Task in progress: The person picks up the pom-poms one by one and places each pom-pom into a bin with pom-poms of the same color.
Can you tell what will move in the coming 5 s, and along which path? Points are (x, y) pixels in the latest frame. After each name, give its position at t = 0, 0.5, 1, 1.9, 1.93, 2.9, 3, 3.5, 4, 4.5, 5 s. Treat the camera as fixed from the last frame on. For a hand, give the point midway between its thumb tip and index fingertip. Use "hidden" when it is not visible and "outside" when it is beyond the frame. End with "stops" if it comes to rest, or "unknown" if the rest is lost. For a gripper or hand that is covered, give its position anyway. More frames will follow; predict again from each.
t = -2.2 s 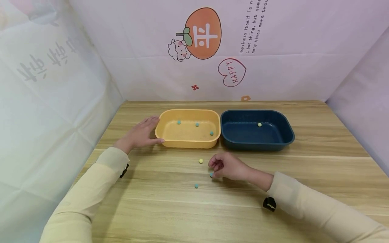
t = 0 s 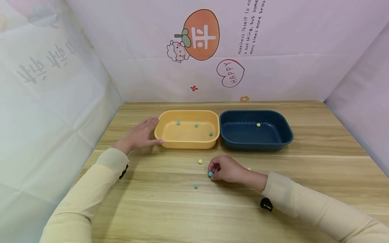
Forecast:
teal pom-pom: (210, 174) (211, 169) (210, 162) (206, 138) (205, 137) (194, 122) (192, 122) (187, 121) (185, 122) stops
right hand: (214, 177) (214, 171) (214, 164) (210, 141) (209, 140) (197, 124) (196, 124) (191, 123) stops

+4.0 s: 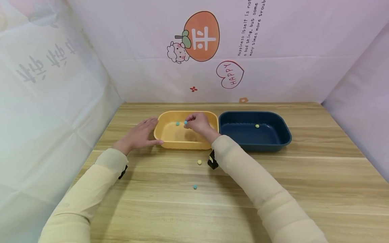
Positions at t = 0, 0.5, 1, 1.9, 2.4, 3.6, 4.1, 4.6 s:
right hand: (189, 124) (190, 124) (190, 122) (193, 123) (196, 137) (202, 175) (199, 184) (198, 188)

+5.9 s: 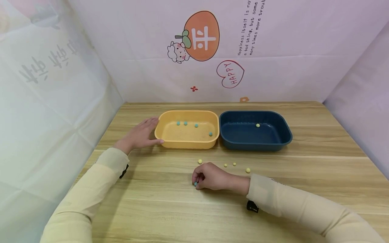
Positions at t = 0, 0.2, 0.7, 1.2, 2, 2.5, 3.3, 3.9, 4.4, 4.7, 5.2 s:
small teal pom-pom: (196, 184) (196, 183) (195, 176) (194, 161) (189, 136) (186, 126) (184, 121) (184, 133) stops
right hand: (199, 187) (199, 186) (198, 178) (197, 162) (192, 137) (189, 126) (187, 121) (188, 121) (188, 120) (192, 119) (204, 122)

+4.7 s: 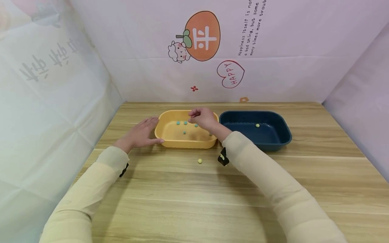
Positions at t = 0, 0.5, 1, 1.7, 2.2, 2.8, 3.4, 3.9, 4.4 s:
right hand: (193, 118) (204, 122) (217, 124) (247, 122) (274, 121) (291, 126) (291, 135) stops

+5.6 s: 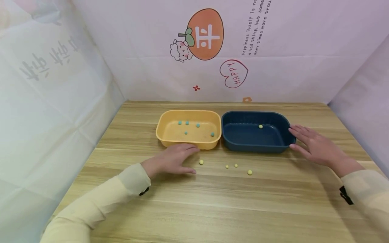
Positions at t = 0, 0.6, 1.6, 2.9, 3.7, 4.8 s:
yellow pom-pom: (201, 162) (201, 162) (202, 162) (204, 161) (213, 153) (235, 128)
left hand: (202, 161) (207, 162) (207, 163) (208, 162) (217, 155) (240, 130)

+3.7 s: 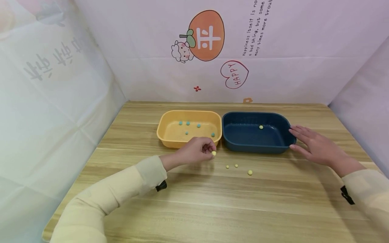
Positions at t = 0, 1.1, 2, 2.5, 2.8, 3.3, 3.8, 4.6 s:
yellow pom-pom: (214, 153) (235, 129) (240, 120) (241, 121) (237, 129) stops
left hand: (218, 155) (240, 130) (244, 120) (246, 122) (245, 121) (245, 119) (246, 120) (241, 143)

